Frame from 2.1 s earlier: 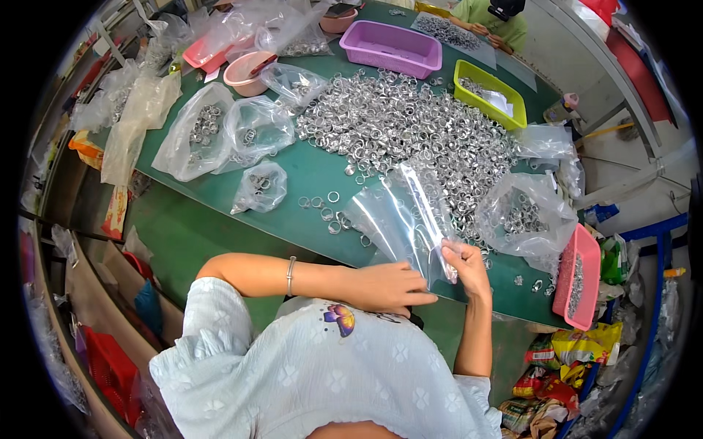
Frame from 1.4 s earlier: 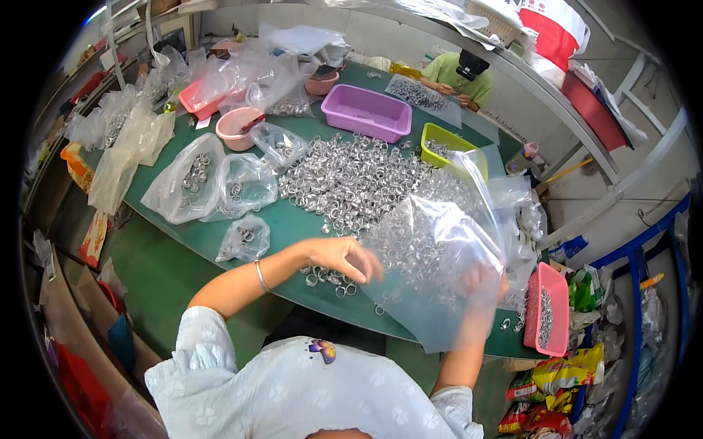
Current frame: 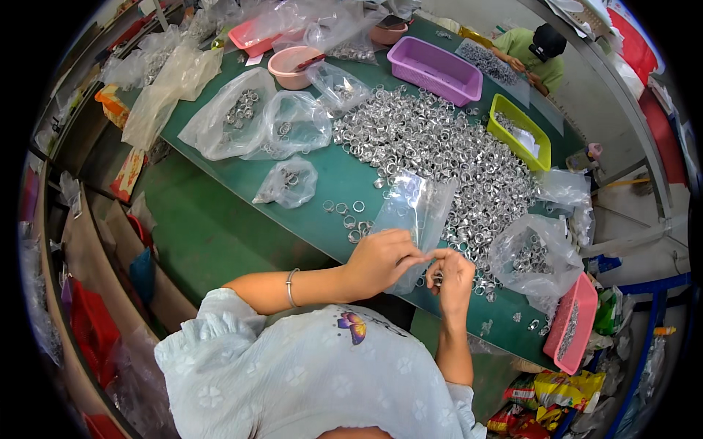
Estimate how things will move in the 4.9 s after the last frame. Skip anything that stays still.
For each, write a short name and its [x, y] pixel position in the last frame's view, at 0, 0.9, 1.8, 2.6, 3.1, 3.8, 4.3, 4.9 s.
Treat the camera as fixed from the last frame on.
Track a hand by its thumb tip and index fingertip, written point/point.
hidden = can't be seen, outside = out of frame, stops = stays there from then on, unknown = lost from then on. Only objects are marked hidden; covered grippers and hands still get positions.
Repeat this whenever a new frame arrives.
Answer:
clear plastic bag: [413, 223] [428, 213] [434, 234] [427, 234] [427, 236] [445, 251] [439, 249] [478, 213]
small handful of silver rings: [436, 279] [458, 266] [431, 261] [429, 260] [429, 261] [439, 271] [446, 279] hidden
left hand: [415, 259]/[417, 254] [442, 227]/[443, 225] [447, 188]/[444, 188] [438, 193]/[434, 196] [437, 197]/[434, 199] [451, 225]/[451, 221] [438, 216]/[439, 214] [454, 180]/[449, 188]
right hand: [431, 256]/[425, 259] [478, 255]/[455, 235] [524, 322]/[530, 325] [538, 325]/[539, 332] [532, 326]/[530, 331] [438, 295]/[447, 291] [472, 272]/[488, 267] [526, 213]/[520, 217]

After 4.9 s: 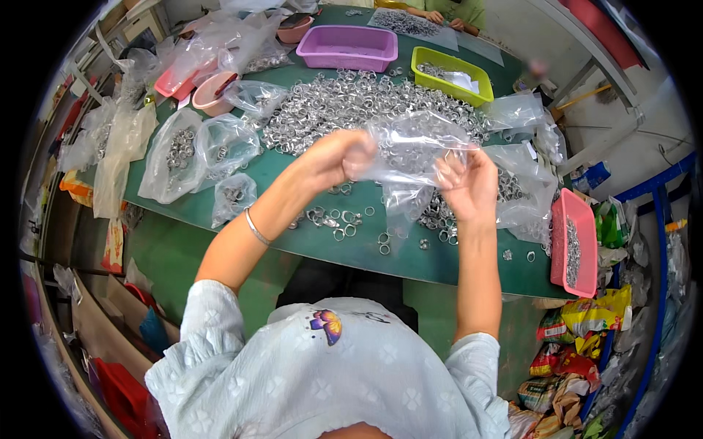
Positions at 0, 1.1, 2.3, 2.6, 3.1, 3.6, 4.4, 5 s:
clear plastic bag: [412, 162] [521, 252] [499, 117] [485, 117] stops
cluster of loose silver rings: [338, 222] hidden hidden hidden [341, 230] [308, 204] stops
left hand: [369, 138]/[365, 148] [524, 199]/[524, 199] [471, 189]/[478, 148] [456, 192]/[463, 155] [333, 246]/[338, 218] [304, 230]/[306, 206] [327, 240]/[343, 241] [317, 242]/[330, 235]
right hand: [464, 145]/[457, 150] [562, 251]/[558, 233] [516, 99]/[516, 95] [498, 110]/[512, 90] [384, 245]/[403, 217] [392, 225]/[395, 208] [353, 241]/[352, 234] [353, 208]/[354, 205]

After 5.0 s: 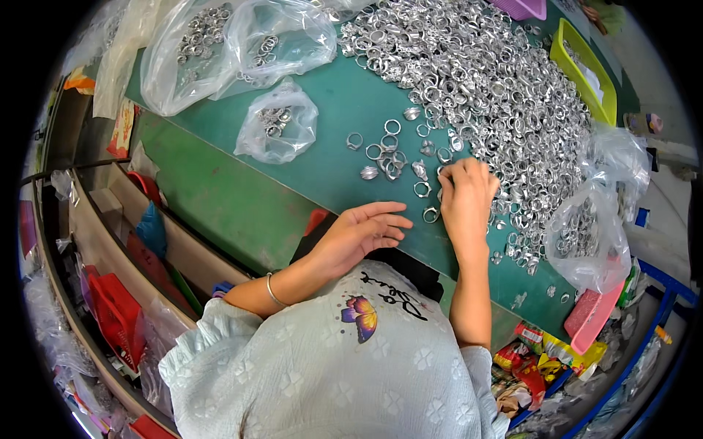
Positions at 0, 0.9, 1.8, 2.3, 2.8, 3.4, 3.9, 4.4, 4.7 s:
cluster of loose silver rings: [388, 157] [388, 157] [418, 184] [422, 184] [379, 148] stops
left hand: [385, 215]/[402, 207] [373, 204]/[393, 198] [360, 190]/[369, 173] [360, 180]/[361, 169] [380, 184]/[388, 166] [380, 169]/[403, 159] [399, 195]/[402, 187] [387, 196]/[392, 178] [400, 220]/[406, 203]
right hand: [441, 181]/[444, 179] [410, 173]/[414, 170] [418, 181]/[424, 163] [424, 204]/[434, 182] [473, 237]/[500, 224] [474, 231]/[482, 225] [470, 219]/[477, 205] [421, 183]/[430, 175] [425, 180]/[431, 177]

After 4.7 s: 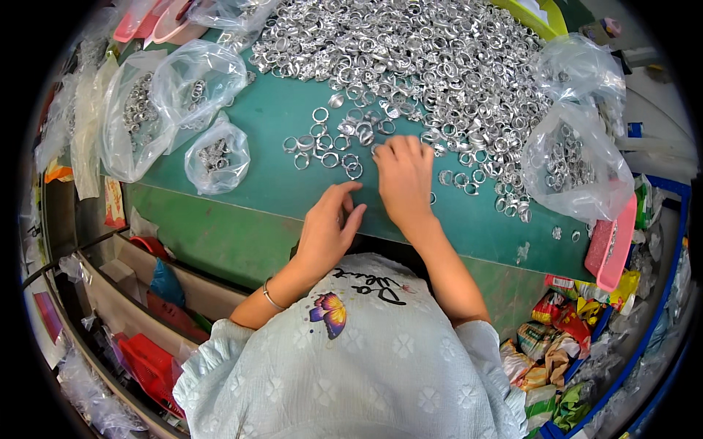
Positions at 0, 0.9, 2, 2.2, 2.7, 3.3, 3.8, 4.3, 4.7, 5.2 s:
tangled bunch of silver rings: hidden [379, 168] [390, 176] [385, 191] [389, 197] [394, 203] [399, 203] [377, 205] [379, 205] [384, 206]
left hand: [360, 208]/[360, 188] [372, 176]/[371, 149] [382, 182]/[386, 171] [376, 186]/[382, 184] [380, 204]/[381, 196] [382, 213]/[385, 197] [390, 216]/[391, 190] [383, 211]/[388, 182] [370, 217]/[394, 184] [374, 222]/[391, 181]
right hand: [376, 160]/[380, 155] [389, 175]/[380, 156] [397, 180]/[393, 164] [393, 192]/[388, 178] [399, 200]/[409, 202] [399, 203]/[410, 208] [407, 198]/[407, 202] [399, 204]/[385, 207] [379, 219]/[381, 208] [388, 211]/[389, 192]

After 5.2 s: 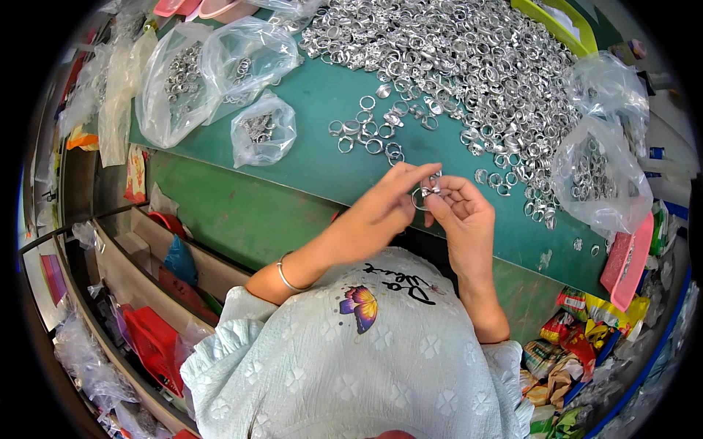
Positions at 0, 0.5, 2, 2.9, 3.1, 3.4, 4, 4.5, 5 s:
tangled bunch of silver rings: [426, 193] [424, 196] [461, 200] [432, 200] [437, 192] [428, 191] [433, 196] stops
left hand: [415, 208]/[435, 170] [415, 183]/[427, 175] [413, 191]/[420, 189] [419, 187]/[424, 179] [429, 199]/[438, 174] [426, 203]/[427, 179] [419, 195]/[423, 196] [416, 194]/[418, 195] [428, 207]/[435, 179]
right hand: [430, 198]/[431, 181] [432, 201]/[435, 182] [469, 190]/[456, 204] [445, 192]/[441, 207] [459, 182]/[446, 198] [449, 183]/[448, 181] [441, 195]/[437, 177] [441, 199]/[438, 187] [435, 201]/[437, 192]

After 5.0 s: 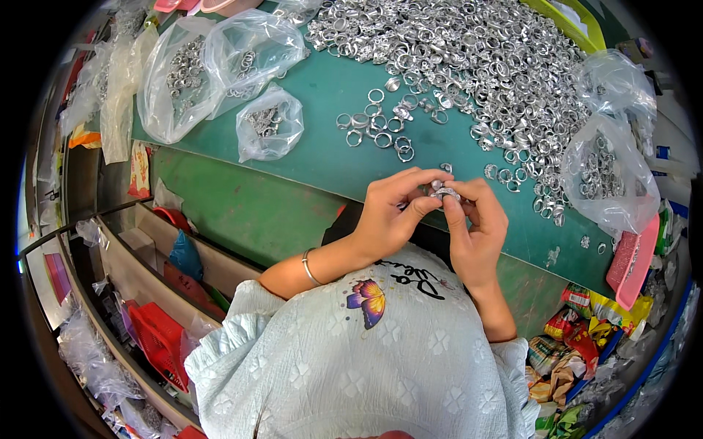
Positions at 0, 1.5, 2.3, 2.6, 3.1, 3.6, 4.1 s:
tangled bunch of silver rings: [442, 192] [443, 194] [443, 206] [440, 184] [441, 184] [555, 218] [589, 251]
left hand: [439, 203]/[446, 175] [442, 208]/[449, 179] [438, 216]/[448, 192] [442, 200]/[443, 174] [437, 191]/[444, 175] [439, 242]/[452, 224] [400, 226]/[404, 209]
right hand: [446, 197]/[448, 188] [451, 196]/[449, 189] [447, 214]/[456, 202] [448, 193]/[451, 184] [450, 195]/[447, 188] [563, 230]/[555, 221] [592, 259]/[591, 261]

